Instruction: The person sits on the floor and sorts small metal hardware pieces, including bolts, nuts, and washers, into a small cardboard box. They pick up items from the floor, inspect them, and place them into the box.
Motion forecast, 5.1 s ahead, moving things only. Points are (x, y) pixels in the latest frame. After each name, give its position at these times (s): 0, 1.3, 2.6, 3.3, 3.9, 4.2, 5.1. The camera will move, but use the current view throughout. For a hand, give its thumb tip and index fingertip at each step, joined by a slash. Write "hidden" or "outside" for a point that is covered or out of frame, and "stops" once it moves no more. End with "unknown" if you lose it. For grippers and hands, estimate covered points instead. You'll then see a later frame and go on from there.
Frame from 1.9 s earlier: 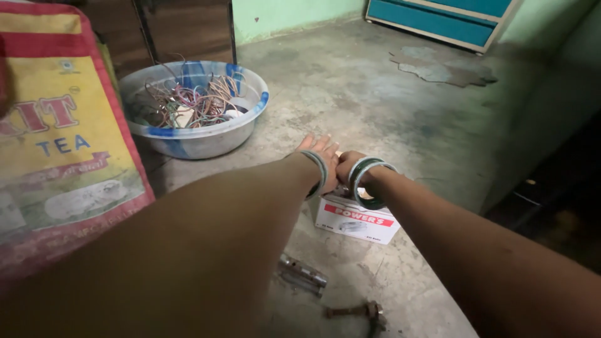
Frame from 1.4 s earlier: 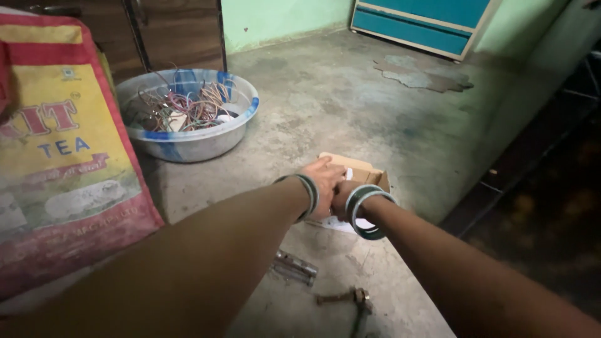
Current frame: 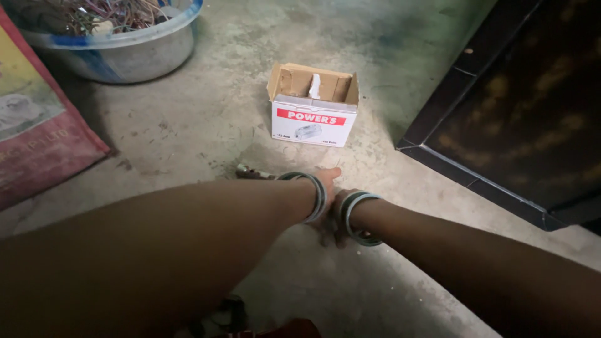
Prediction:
left hand: (323, 221)/(328, 205) (304, 53)/(296, 47) (297, 76)/(278, 61) (313, 115)/(308, 96) (313, 138)/(315, 126) (305, 151)/(319, 133) (286, 183)/(300, 176)
right hand: (337, 241)/(330, 230) (310, 34)/(309, 36) (316, 66)/(318, 62) (319, 97)/(321, 89) (327, 136)/(328, 122) (328, 149)/(324, 133) (323, 198)/(315, 178)

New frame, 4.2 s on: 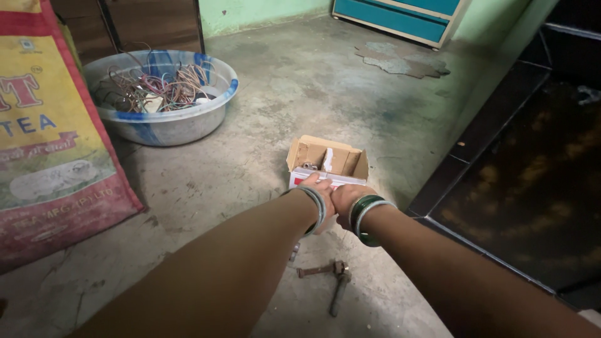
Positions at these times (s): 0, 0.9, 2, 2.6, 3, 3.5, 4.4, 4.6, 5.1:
dark grey long bolt: (338, 291) (338, 291) (342, 301) (349, 182) (355, 97) (327, 128) hidden hidden hidden
left hand: (322, 223)/(334, 206) (302, 251)/(315, 245) (321, 300)/(328, 291) (343, 196)/(340, 188) (346, 97)/(334, 99) (325, 122)/(319, 119) (307, 165)/(313, 132) (306, 165)/(314, 136) (310, 155)/(314, 140)
right hand: (343, 222)/(339, 207) (337, 270)/(329, 248) (349, 289)/(349, 289) (346, 198)/(347, 186) (358, 91)/(354, 90) (332, 121)/(332, 120) (311, 146)/(322, 152) (311, 145)/(322, 151) (312, 139)/(319, 145)

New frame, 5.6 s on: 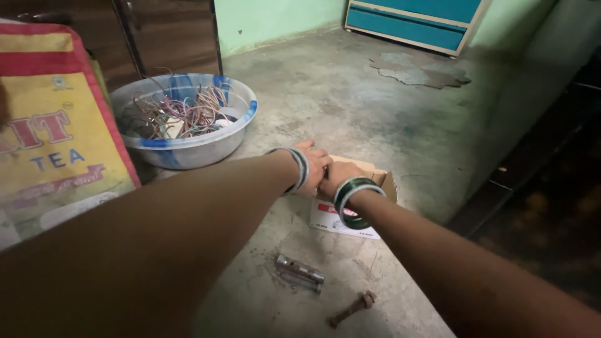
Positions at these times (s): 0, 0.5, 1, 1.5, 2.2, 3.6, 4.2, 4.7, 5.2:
thin grey metal rod: (298, 281) (298, 281) hidden hidden hidden hidden (363, 148) (352, 169) hidden
left hand: (314, 191)/(319, 179) (306, 257)/(300, 240) (304, 285)/(300, 268) (292, 291)/(295, 279) (302, 278)/(306, 266) (374, 140)/(368, 132) (351, 146)/(348, 151) (358, 159)/(348, 175) (348, 177)/(348, 180)
right hand: (317, 184)/(329, 178) (309, 253)/(320, 248) (306, 285)/(320, 272) (307, 295)/(316, 281) (315, 282)/(323, 272) (372, 114)/(384, 127) (382, 122)/(383, 129) (357, 154)/(360, 154) (343, 179)/(345, 177)

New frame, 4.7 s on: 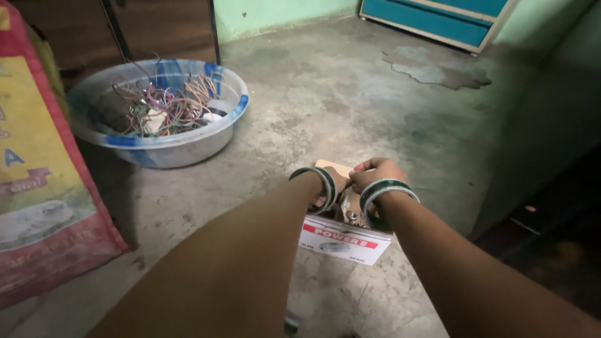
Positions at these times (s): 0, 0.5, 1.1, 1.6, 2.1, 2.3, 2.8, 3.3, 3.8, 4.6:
rusty bolt with nut: outside outside outside outside outside outside (332, 335) (332, 324) (331, 314) (336, 205)
left hand: (353, 178)/(342, 194) (340, 197)/(341, 198) (337, 196)/(331, 210) (346, 205)/(346, 212) (334, 262)/(327, 270) (332, 286)/(325, 292) (329, 316)/(322, 318) (326, 333)/(319, 334) (323, 326)/(316, 327) (339, 214)/(330, 218)
right hand: (352, 175)/(356, 175) (334, 202)/(337, 198) (339, 199)/(339, 198) (351, 214)/(346, 204) (347, 299)/(332, 272) outside/(327, 310) outside outside outside/(333, 326) (336, 243)/(342, 227)

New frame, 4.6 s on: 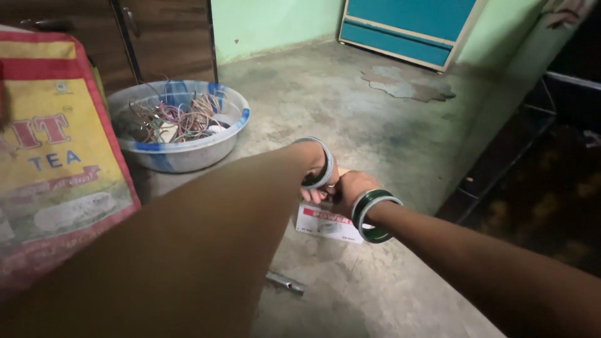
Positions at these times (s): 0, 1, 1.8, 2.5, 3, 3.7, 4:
silver tubular socket spanner: (284, 282) (284, 282) (284, 282) (284, 282) (284, 282) (300, 244) (305, 231)
left hand: (334, 191)/(327, 195) (324, 169)/(318, 170) (320, 177)/(320, 176) (278, 246)/(286, 237) (278, 276)/(289, 268) (282, 264)/(289, 254) (291, 239)/(298, 229)
right hand: (333, 208)/(337, 197) (331, 188)/(336, 182) (315, 187)/(326, 180) (289, 262)/(298, 240) (275, 292)/(280, 271) (304, 263)/(298, 259) (318, 237)/(319, 233)

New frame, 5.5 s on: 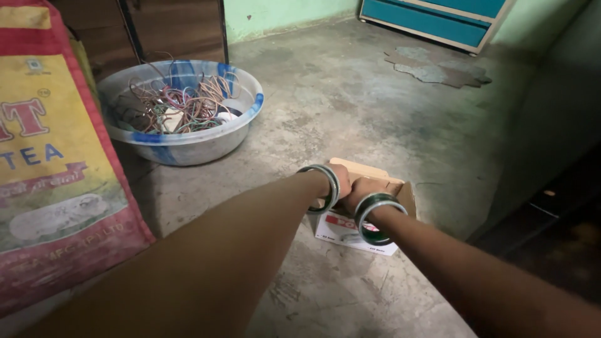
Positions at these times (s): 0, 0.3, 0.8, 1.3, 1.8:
left hand: (348, 185)/(345, 187) (331, 205)/(332, 189) (271, 285)/(275, 273) (321, 236)/(316, 236) (373, 195)/(371, 195)
right hand: (334, 198)/(355, 195) (326, 221)/(337, 207) (270, 311)/(270, 304) (329, 262)/(330, 248) (372, 204)/(385, 199)

